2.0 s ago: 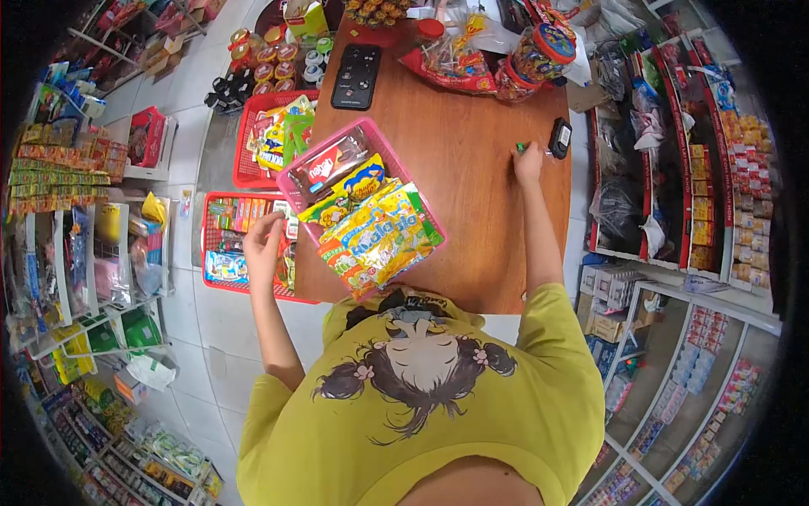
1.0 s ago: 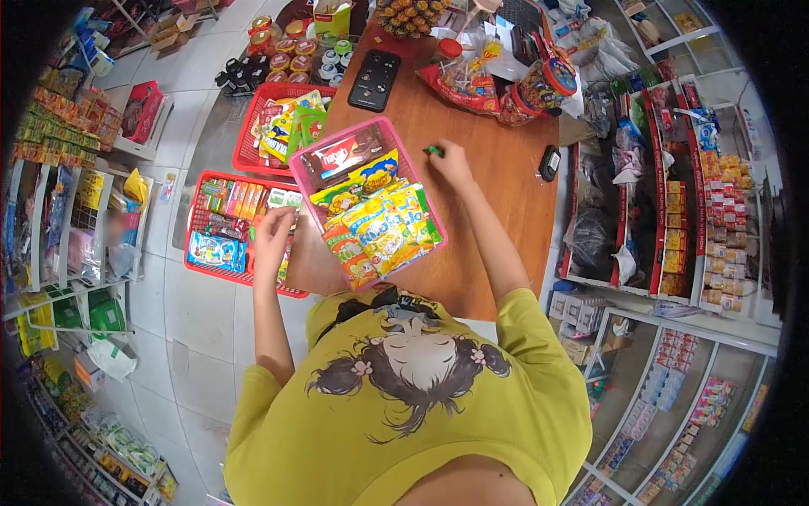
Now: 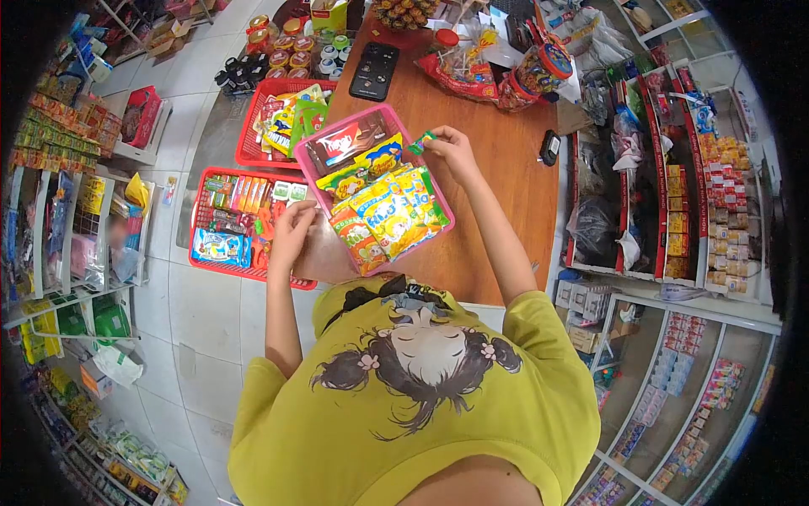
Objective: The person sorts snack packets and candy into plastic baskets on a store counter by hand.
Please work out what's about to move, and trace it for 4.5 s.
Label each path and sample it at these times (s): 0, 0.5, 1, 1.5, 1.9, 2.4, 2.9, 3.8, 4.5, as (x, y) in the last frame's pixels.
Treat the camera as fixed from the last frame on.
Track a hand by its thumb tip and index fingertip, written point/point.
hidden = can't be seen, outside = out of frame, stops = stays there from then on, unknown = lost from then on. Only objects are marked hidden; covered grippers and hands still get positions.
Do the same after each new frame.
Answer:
pink plastic basket of snack packets: (374, 188) (374, 188) (375, 188) (373, 190) (373, 188) (378, 189) (401, 183) (402, 190) (402, 190)
red plastic basket of drink pouches: (284, 120) (284, 120) (284, 120) (284, 120) (284, 120) (284, 120) (284, 120) (272, 121) (247, 122)
bunch of green snack packets: (307, 120) (307, 120) (307, 120) (307, 120) (307, 120) (307, 120) (307, 120) (307, 120) (267, 129)
left hand: (312, 211)/(314, 204) (314, 212)/(318, 205) (314, 209)/(318, 203) (316, 212)/(321, 204) (320, 208)/(345, 192) (328, 202)/(344, 191) (325, 162)/(339, 153) (236, 129)/(239, 123) (203, 135)/(207, 126)
right hand: (427, 143)/(427, 137) (410, 152)/(410, 147) (408, 152)/(403, 144) (413, 144)/(408, 139) (420, 143)/(400, 142) (427, 162)/(414, 153) (463, 207)/(457, 196) (263, 246)/(262, 254) (309, 137)/(311, 138)

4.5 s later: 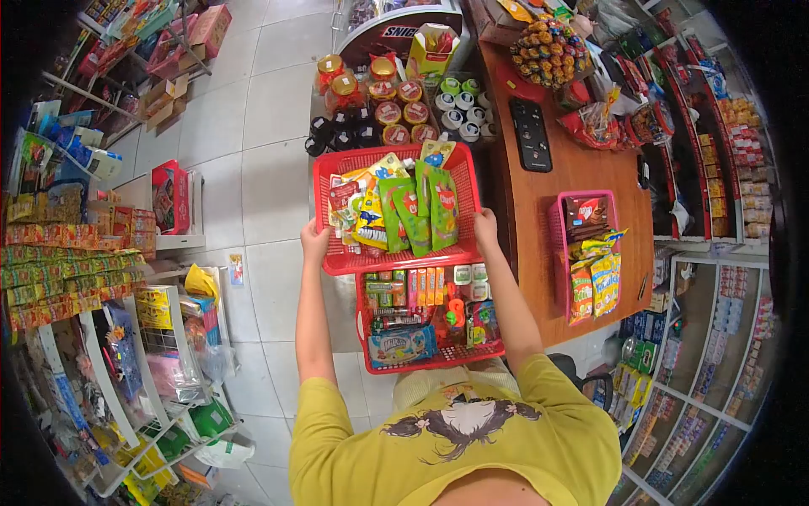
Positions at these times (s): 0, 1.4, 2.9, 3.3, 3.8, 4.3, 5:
pink plastic basket of snack packets: (588, 256) (588, 256) (583, 254) (576, 257) (506, 276) (392, 283) (310, 210)
red plastic basket of drink pouches: (397, 206) (667, 261) (644, 248) stops
bunch of green snack packets: (420, 209) (675, 280) (651, 252) stops
left hand: (329, 228)/(329, 215) (656, 213)/(658, 208) (564, 273)/(555, 252) (562, 280)/(556, 258) (462, 300)/(464, 273) (335, 320)/(334, 288) (267, 230)/(269, 207)
right hand: (474, 212)/(471, 211) (686, 334)/(690, 324) (628, 268)/(614, 251) (616, 273)/(609, 255) (556, 305)/(554, 282) (454, 307)/(450, 279) (367, 212)/(357, 206)

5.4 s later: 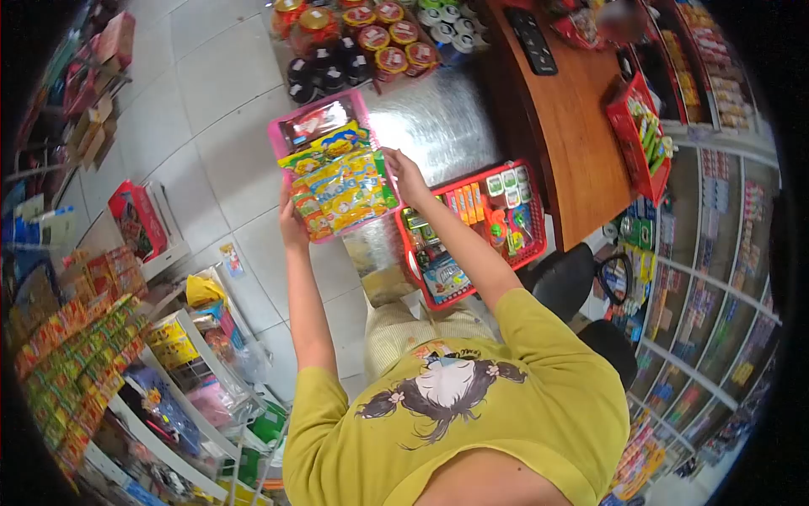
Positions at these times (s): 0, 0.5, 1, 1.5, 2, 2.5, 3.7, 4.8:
left hand: (296, 197)/(292, 173) (297, 192)/(295, 168) (295, 195)/(295, 173) (297, 186)/(306, 174) (286, 190)/(300, 175) (303, 191)/(309, 179) (404, 277)/(396, 269) (368, 207)/(370, 202)
right hand: (397, 150)/(380, 150) (441, 195)/(438, 186) (489, 263)/(483, 260) (487, 266)/(481, 260) (482, 264)/(476, 258) (478, 265)/(475, 259) (526, 244)/(520, 246) (528, 244)/(522, 247)

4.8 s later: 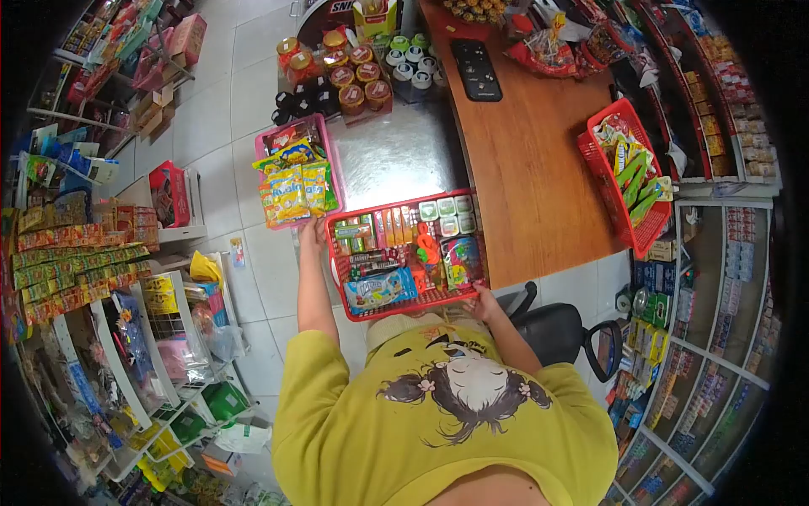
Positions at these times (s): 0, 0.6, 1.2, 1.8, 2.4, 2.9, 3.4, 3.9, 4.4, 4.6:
red plastic basket of drink pouches: (627, 175) (627, 175) (627, 175) (627, 175) (623, 190) (599, 186) (593, 172) (597, 168) stops
bunch of green snack packets: (637, 181) (637, 181) (637, 181) (637, 181) (627, 205) (613, 203) (605, 178) (603, 173) stops
left hand: (312, 215)/(317, 212) (305, 218)/(302, 217) (313, 212)/(310, 213) (291, 269)/(288, 267) (320, 328)/(310, 329) (396, 230)/(375, 224) (495, 89)/(452, 83) (493, 66)/(452, 53) (497, 66)/(455, 54) (502, 67)/(459, 54)
right hand: (475, 283)/(467, 285) (474, 283)/(468, 284) (473, 282)/(470, 283) (639, 275)/(631, 269) (626, 260)/(630, 253) (642, 248)/(644, 236) (647, 203)/(644, 189) (648, 189)/(644, 175) stops

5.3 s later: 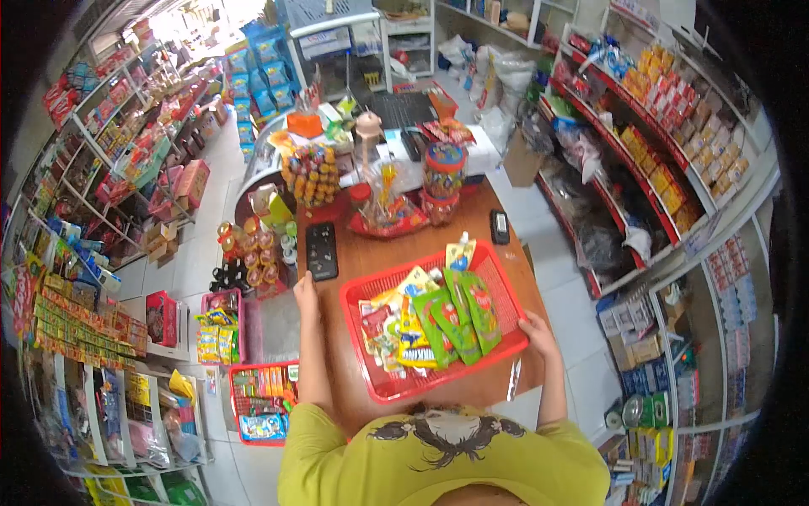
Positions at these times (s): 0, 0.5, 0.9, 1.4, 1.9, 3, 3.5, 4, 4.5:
red plastic basket of drink pouches: (435, 320) (437, 321) (436, 322) (432, 325) (433, 327) (433, 327) (429, 324) (386, 355) (380, 358)
bunch of green snack packets: (456, 318) (456, 317) (455, 317) (452, 320) (455, 318) (476, 305) (495, 300) (516, 286) (451, 272)
left hand: (307, 271)/(312, 283) (360, 341)/(339, 331) (365, 344)/(352, 324) (358, 345)/(348, 325) (353, 343)/(337, 325) (393, 335)/(386, 325) (372, 360)/(368, 349) (316, 392)/(316, 381) (311, 397)/(311, 384)
right hand: (519, 320)/(514, 310) (499, 379)/(519, 366) (521, 349)/(524, 347) (445, 330)/(464, 291) (492, 308)/(495, 293) (496, 306)/(502, 289) (516, 302)/(519, 286) (542, 295)/(547, 278) (452, 285)/(446, 266)

